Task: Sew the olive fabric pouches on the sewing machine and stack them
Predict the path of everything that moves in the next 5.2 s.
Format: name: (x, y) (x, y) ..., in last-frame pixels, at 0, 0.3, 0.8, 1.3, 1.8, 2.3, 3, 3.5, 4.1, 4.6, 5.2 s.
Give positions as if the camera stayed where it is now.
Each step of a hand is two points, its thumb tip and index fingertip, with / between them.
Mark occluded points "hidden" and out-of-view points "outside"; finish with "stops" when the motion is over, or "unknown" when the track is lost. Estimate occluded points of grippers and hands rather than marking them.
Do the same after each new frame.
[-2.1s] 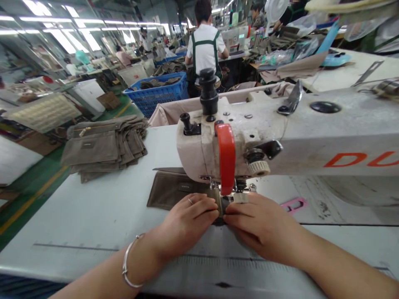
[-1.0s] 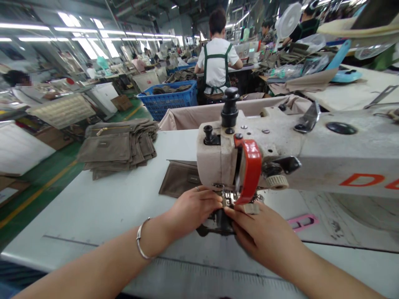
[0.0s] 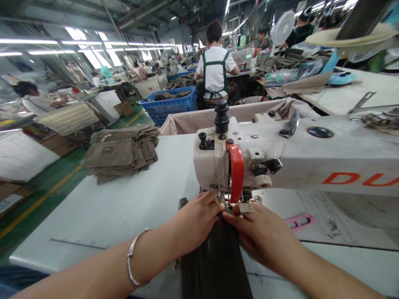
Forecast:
olive fabric pouch: (211, 253) (205, 252) (197, 241) (202, 242) (201, 245) (202, 241) (202, 241) (202, 240) (202, 241) (200, 222) (199, 200)
left hand: (219, 217)/(227, 216) (215, 208)/(223, 207) (189, 219)/(185, 214) (173, 251)/(178, 268) outside (208, 293)/(227, 288) outside/(237, 297) outside outside (221, 280)/(230, 281) (217, 234)/(227, 236)
right hand: (240, 227)/(223, 217) (236, 227)/(220, 213) (233, 223)/(230, 224) (226, 240)/(233, 241) outside outside outside outside outside (245, 291)/(226, 273) (234, 248)/(222, 239)

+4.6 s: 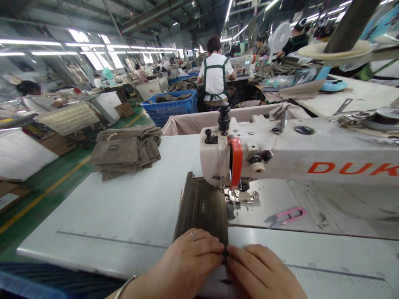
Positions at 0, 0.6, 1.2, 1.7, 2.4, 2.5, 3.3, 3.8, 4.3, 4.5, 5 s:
olive fabric pouch: (202, 214) (201, 195) (198, 175) (197, 170) (187, 208) (186, 208) (191, 216) (190, 216) (190, 195) (191, 189) (192, 176)
left hand: (221, 263)/(230, 265) (217, 225)/(227, 227) (215, 203)/(225, 203) (215, 194)/(220, 195) (221, 211)/(225, 204) (222, 212)/(226, 204) (225, 245)/(225, 232) (226, 247)/(231, 234) (221, 223)/(228, 216) (220, 217)/(227, 208) (211, 203)/(217, 199)
right hand: (243, 272)/(226, 259) (233, 237)/(222, 229) (235, 214)/(224, 204) (234, 209)/(225, 202) (233, 211)/(230, 213) (233, 211)/(229, 213) (238, 224)/(227, 223) (238, 227)/(223, 224) (238, 219)/(227, 215) (238, 216)/(228, 212) (240, 202)/(240, 205)

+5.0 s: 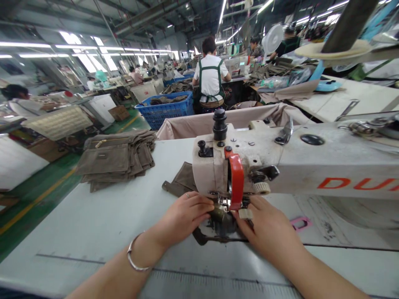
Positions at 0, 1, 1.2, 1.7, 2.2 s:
olive fabric pouch: (188, 184) (186, 199) (185, 201) (186, 197) (187, 191)
left hand: (209, 214)/(216, 210) (219, 221)/(225, 219) (218, 220)/(224, 222) (219, 217)/(224, 219) (217, 204)/(222, 211)
right hand: (240, 213)/(240, 215) (235, 219)/(231, 225) (236, 222)/(234, 229) (232, 222)/(224, 219) (234, 213)/(228, 215)

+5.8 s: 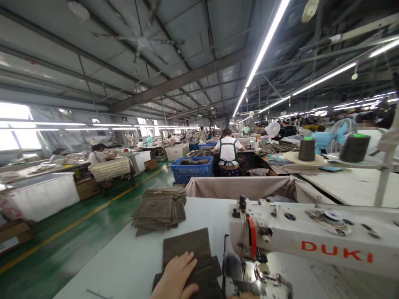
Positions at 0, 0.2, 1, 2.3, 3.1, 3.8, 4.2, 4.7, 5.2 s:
olive fabric pouch: (188, 267) (189, 285) outside (220, 277) (216, 274) (217, 275) (217, 272) stops
left hand: (196, 287)/(199, 262) (201, 284)/(199, 272) outside (235, 253)/(236, 250) (237, 278)/(247, 272) (238, 279)/(247, 275) (238, 282)/(248, 277) outside outside

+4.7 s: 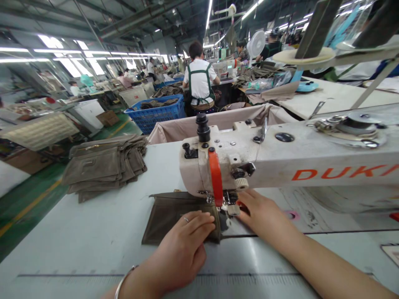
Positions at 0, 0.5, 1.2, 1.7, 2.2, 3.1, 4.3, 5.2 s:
olive fabric pouch: (182, 216) (181, 217) (182, 206) (182, 202) (181, 189) (178, 236) (204, 266) (197, 257)
left hand: (203, 242)/(219, 228) (210, 241)/(224, 228) (212, 234)/(220, 231) (211, 232)/(221, 231) (207, 210)/(215, 211) (214, 221)/(217, 213) (163, 268)/(176, 258) outside
right hand: (241, 208)/(238, 207) (226, 254)/(218, 253) (229, 242)/(220, 243) (229, 237)/(216, 233) (226, 228)/(216, 215) (227, 228)/(216, 216) (220, 252)/(222, 244) outside

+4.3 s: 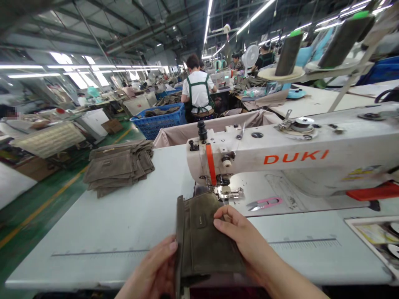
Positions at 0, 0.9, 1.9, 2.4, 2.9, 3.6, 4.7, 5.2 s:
olive fabric pouch: (206, 237) (200, 232) (198, 234) (198, 220) (197, 204) (191, 184) (181, 206) (187, 217)
left hand: (174, 239)/(183, 236) (215, 276)/(227, 266) (220, 280)/(227, 279) (218, 261)/(222, 263) (214, 236)/(222, 236) (211, 206)/(216, 205) (211, 207)/(213, 200) (210, 249)/(215, 220)
right hand: (218, 223)/(220, 221) (234, 289)/(228, 289) (238, 285)/(228, 284) unknown

